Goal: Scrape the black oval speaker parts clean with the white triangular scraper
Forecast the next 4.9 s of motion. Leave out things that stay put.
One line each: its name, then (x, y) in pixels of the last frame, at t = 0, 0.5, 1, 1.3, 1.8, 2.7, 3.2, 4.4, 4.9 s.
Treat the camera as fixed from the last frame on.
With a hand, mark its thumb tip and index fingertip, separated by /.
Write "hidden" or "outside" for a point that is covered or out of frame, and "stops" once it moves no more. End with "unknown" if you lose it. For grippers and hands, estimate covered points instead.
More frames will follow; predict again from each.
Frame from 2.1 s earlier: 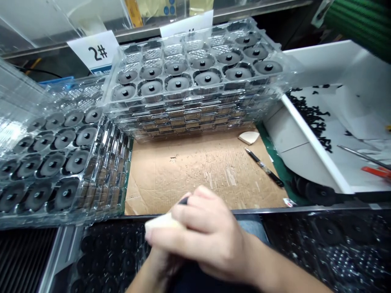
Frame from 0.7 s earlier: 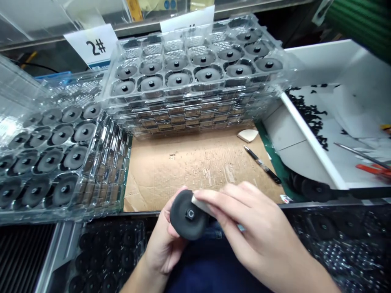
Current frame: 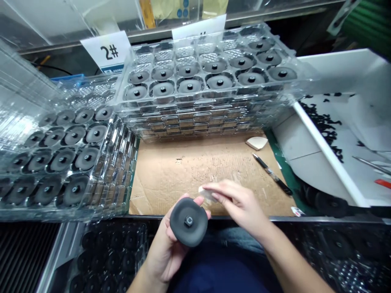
white triangular scraper: (208, 195) (177, 216) (189, 212) (218, 219) (234, 211) (190, 218) (215, 203) (205, 218) (201, 187)
black oval speaker part: (189, 221) (190, 231) (191, 231) (189, 223) (192, 226) (193, 217) (187, 208) (206, 245) (184, 221)
left hand: (174, 226)/(187, 197) (182, 224)/(191, 201) (185, 226)/(195, 203) (178, 231)/(188, 197) (178, 235)/(191, 200) (184, 226)/(186, 197) (176, 216)/(181, 191) (208, 244)/(213, 224) (167, 220)/(188, 198)
right hand: (212, 193)/(201, 191) (210, 220)/(185, 222) (204, 219)/(185, 224) (223, 212)/(206, 208) (239, 204)/(227, 199) (221, 230)/(196, 226) (221, 199)/(212, 196) (217, 222)/(193, 228) (208, 184)/(201, 180)

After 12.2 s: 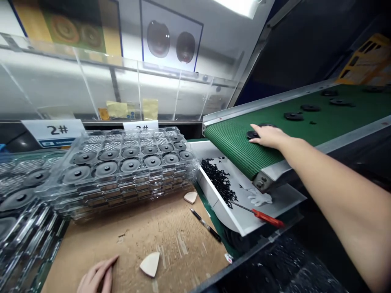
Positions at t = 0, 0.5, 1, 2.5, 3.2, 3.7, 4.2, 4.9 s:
white triangular scraper: (150, 264) (150, 264) (150, 264) (119, 285) outside (162, 268) (174, 283) outside
black oval speaker part: (257, 134) (285, 70) outside (129, 278) outside outside outside outside
right hand: (249, 136)/(250, 126) (258, 103)/(278, 29) outside (127, 290)/(113, 281) outside (162, 260)/(154, 257) (172, 292)/(168, 280) outside

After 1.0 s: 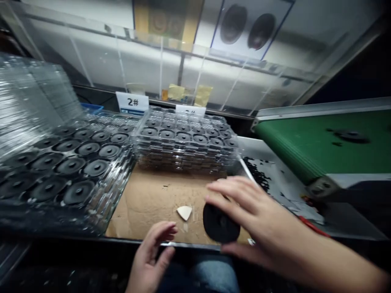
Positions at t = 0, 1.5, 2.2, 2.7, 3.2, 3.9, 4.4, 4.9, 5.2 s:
white triangular scraper: (185, 212) (175, 204) (178, 214) (197, 216) (202, 231) (179, 230) (197, 235) (198, 230) (198, 229)
black oval speaker part: (221, 221) (179, 206) (184, 225) (184, 221) (179, 221) (183, 225) (188, 226) (186, 224) (185, 223)
left hand: (169, 246)/(170, 226) (176, 208)/(176, 199) (192, 220)/(192, 215) (179, 218)/(183, 207) (170, 217)/(174, 209) (180, 234)/(182, 214) (183, 231)/(185, 213) unknown
right hand: (220, 242)/(205, 201) (182, 207)/(175, 198) (189, 205)/(177, 211) (199, 210)/(193, 205) (202, 233)/(199, 227) (190, 231)/(180, 226) (199, 231)/(192, 229) (197, 214)/(186, 213) (200, 221)/(197, 213)

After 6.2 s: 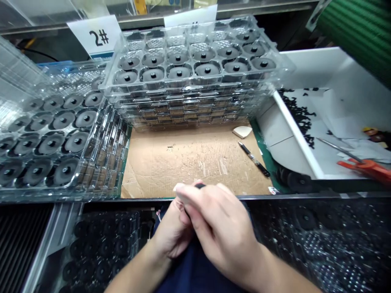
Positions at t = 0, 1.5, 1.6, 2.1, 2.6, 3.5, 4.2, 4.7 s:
white triangular scraper: (181, 191) (164, 211) (193, 196) (199, 194) (172, 217) (216, 201) (200, 187) (171, 178)
black oval speaker part: (199, 190) (188, 231) (189, 217) (174, 196) (173, 199) (179, 196) (167, 187) (174, 194)
left hand: (192, 210)/(196, 187) (191, 213)/(200, 194) (186, 213)/(201, 197) (157, 202)/(171, 179) (168, 208)/(174, 180) (165, 205)/(175, 176) (165, 191)/(159, 173) (171, 190)/(171, 172)
right hand: (200, 213)/(184, 199) (192, 219)/(172, 220) (198, 200)/(181, 203) (203, 189)/(195, 187) (178, 214)/(162, 206) (220, 198)/(213, 189) (201, 188)/(192, 185) (196, 184)/(183, 168)

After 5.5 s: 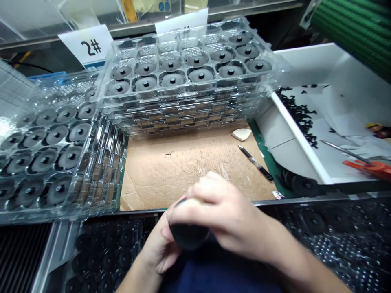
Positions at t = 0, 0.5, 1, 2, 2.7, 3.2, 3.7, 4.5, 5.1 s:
white triangular scraper: (201, 190) (217, 186) (167, 216) (198, 180) stops
black oval speaker part: (189, 228) (183, 220) (184, 226) (185, 241) (187, 253) (187, 249) (187, 245) (186, 235) (173, 208)
left hand: (179, 224)/(190, 200) (170, 221)/(186, 197) unknown
right hand: (197, 210)/(177, 215) (213, 195)/(206, 179) (192, 215)/(171, 218) (203, 272)/(197, 201) outside/(196, 226) outside/(195, 224) (183, 290)/(196, 222) (185, 276)/(192, 215) (203, 191)/(199, 177)

